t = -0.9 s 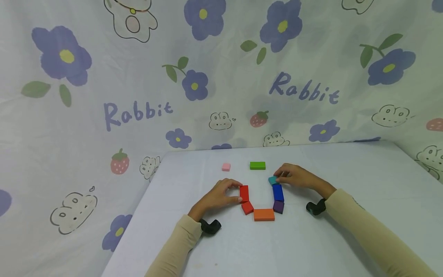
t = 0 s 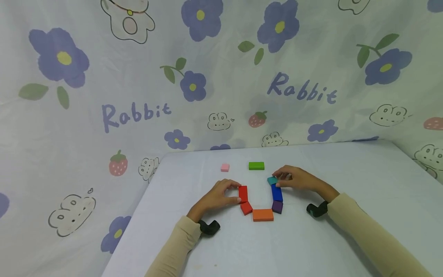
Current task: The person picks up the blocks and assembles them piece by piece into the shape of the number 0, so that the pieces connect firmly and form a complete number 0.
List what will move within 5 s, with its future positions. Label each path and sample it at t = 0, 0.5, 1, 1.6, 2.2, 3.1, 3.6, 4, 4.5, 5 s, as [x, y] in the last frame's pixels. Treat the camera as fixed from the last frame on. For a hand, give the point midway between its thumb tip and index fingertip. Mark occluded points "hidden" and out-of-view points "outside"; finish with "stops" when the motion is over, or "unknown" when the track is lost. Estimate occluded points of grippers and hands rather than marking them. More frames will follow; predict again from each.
left hand: [233, 194] [233, 194] [233, 194] [233, 193] [233, 193] [233, 192] [232, 192] [229, 188] [226, 185] [219, 180]

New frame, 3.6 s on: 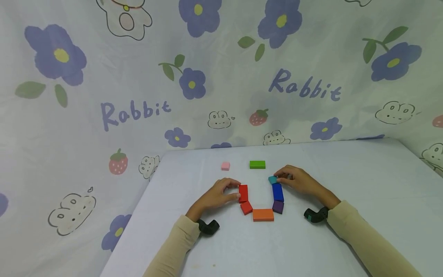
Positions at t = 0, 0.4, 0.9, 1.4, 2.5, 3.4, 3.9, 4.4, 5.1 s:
small pink block: [225, 165] [225, 165] [225, 165] [225, 165] [225, 165] [226, 166] [225, 167] [232, 171] [244, 178]
left hand: [232, 191] [229, 187] [226, 184] [219, 179] [215, 167] [217, 167] [215, 168] [222, 171] [235, 179]
right hand: [270, 179] [270, 180] [270, 180] [270, 179] [272, 189] stops

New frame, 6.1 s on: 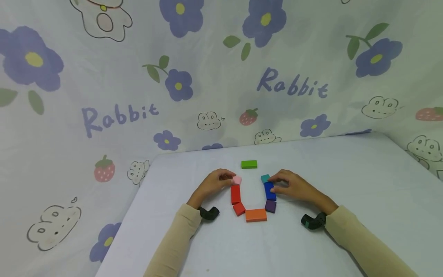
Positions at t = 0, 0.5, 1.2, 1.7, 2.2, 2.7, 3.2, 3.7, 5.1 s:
left hand: [228, 180] [227, 180] [228, 180] [228, 181] [228, 181] [225, 177] [228, 166] [239, 165] [241, 171]

